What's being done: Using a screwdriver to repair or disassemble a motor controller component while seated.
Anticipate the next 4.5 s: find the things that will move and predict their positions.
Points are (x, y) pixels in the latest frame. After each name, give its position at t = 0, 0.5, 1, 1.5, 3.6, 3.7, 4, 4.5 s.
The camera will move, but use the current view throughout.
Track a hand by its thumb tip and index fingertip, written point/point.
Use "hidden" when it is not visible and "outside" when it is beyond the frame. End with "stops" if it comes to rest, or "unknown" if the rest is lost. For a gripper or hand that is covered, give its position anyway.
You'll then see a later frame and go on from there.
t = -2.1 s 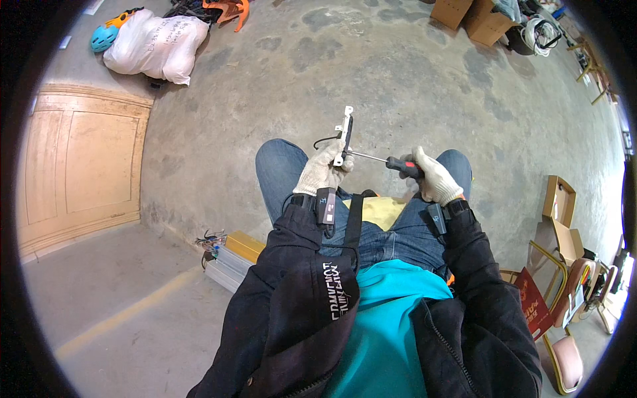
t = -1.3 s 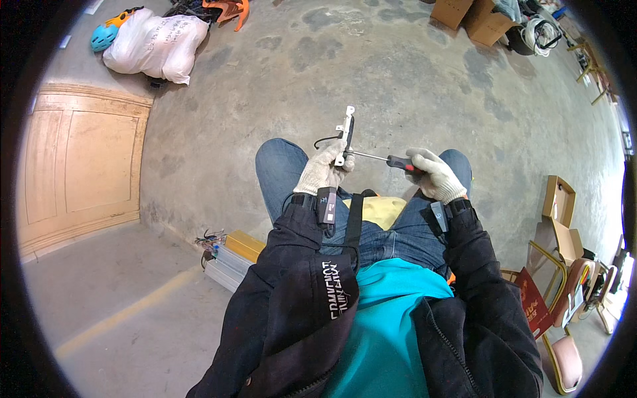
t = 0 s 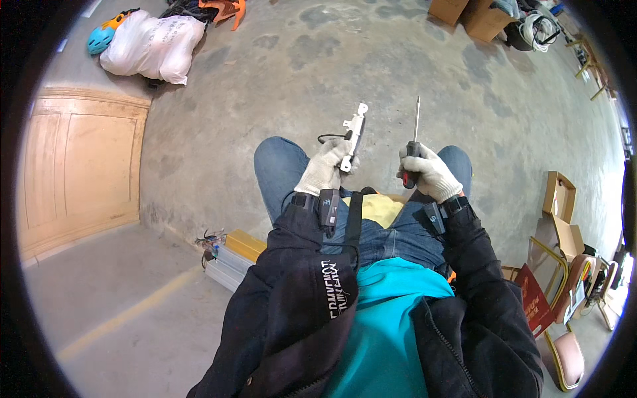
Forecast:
screwdriver with black and red handle: (413, 148) (413, 152) (406, 149) (388, 151) (403, 151) (410, 148) stops
white digital display module with cable: (353, 137) (355, 138) (352, 135) (364, 157) (362, 162) (362, 159) (358, 138) (378, 148)
dark oval display cover: (360, 136) (363, 140) (359, 135) (365, 162) (368, 167) (368, 163) (361, 140) (380, 152)
left hand: (345, 142)/(350, 145) (349, 142)/(348, 146) (344, 137)/(350, 142) (356, 148)/(367, 155) (358, 150)/(356, 148) (355, 146)/(353, 145) (344, 139)/(338, 137) (368, 161)/(365, 152)
right hand: (405, 158)/(399, 152) (399, 155)/(401, 161) (392, 152)/(393, 155) (380, 162)/(379, 145) (391, 166)/(390, 168) (397, 156)/(395, 160) (398, 149)/(395, 152) (398, 148)/(397, 146)

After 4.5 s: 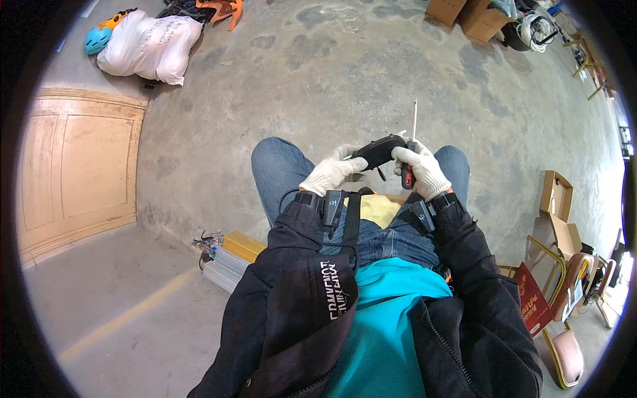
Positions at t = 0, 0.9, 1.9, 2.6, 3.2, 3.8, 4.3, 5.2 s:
screwdriver with black and red handle: (412, 148) (401, 149) (380, 157) (385, 159) (397, 154) (399, 154) (405, 154) (423, 158)
white digital display module with cable: (376, 148) (370, 167) (363, 154) (361, 153) (352, 146) (349, 146) (352, 146) (325, 127)
dark oval display cover: (378, 152) (377, 168) (369, 150) (372, 151) (379, 146) (380, 144) (389, 143) (408, 146)
left hand: (366, 162)/(363, 152) (370, 158)/(381, 165) (363, 148)/(371, 149) (363, 149)/(370, 146) (344, 139)/(360, 135) (336, 135)/(353, 134) (335, 134)/(355, 131) (309, 119)/(332, 113)
right hand: (397, 149)/(396, 147) (388, 157)/(383, 147) (366, 168)/(376, 157) (374, 163)/(375, 162) (387, 156)/(384, 156) (389, 154)/(386, 154) (394, 153)/(392, 154) (419, 157)/(420, 157)

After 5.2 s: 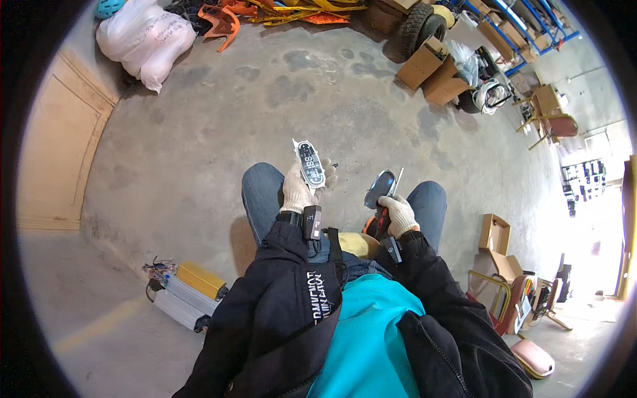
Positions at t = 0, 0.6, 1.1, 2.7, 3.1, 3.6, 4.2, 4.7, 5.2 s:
screwdriver with black and red handle: (389, 200) (382, 187) (361, 208) (370, 207) stops
white digital display module with cable: (310, 165) (299, 181) (281, 205) (333, 197) (337, 205) hidden hidden hidden (352, 179)
dark oval display cover: (380, 189) (374, 179) (361, 192) (372, 169) (372, 169) hidden hidden hidden hidden
left hand: (297, 156)/(317, 154) (292, 168)/(308, 168) (285, 182)/(303, 186) (336, 184)/(340, 193) (331, 186)/(330, 201) (343, 168)/(339, 174) (321, 159)/(324, 163) (364, 165)/(368, 170) (334, 167)/(327, 175)
right hand: (383, 200)/(383, 201) (375, 191)/(377, 192) (353, 212)/(355, 215) (348, 202)/(347, 203) (351, 212)/(349, 214) (386, 157)/(352, 162) (372, 148)/(337, 156) (363, 166)/(355, 173) (346, 177)/(334, 177)

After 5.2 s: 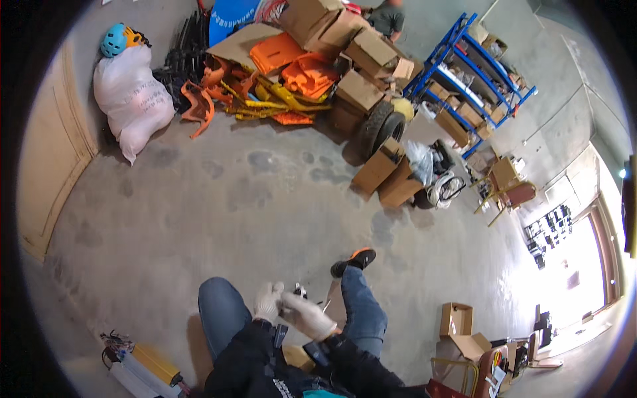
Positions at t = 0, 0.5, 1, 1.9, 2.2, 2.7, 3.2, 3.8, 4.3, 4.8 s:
white knit work glove: hidden hidden hidden (292, 278) (292, 292) (293, 289) (295, 288) (282, 282) (281, 282) (276, 282)
left hand: (282, 283)/(277, 288) (299, 290)/(303, 298) (287, 286)/(288, 292) (270, 263)/(276, 262) (270, 269)/(277, 273) (273, 266)/(280, 271) (279, 263)/(287, 269) (267, 265)/(278, 267) (265, 263)/(275, 266) (264, 263)/(272, 266)
right hand: (291, 297)/(280, 295) (299, 293)/(300, 298) (283, 303)/(283, 299) (380, 375)/(378, 372) outside outside/(365, 397) outside/(356, 393) (360, 385)/(368, 382) (368, 365)/(370, 361) (368, 383)/(359, 370)

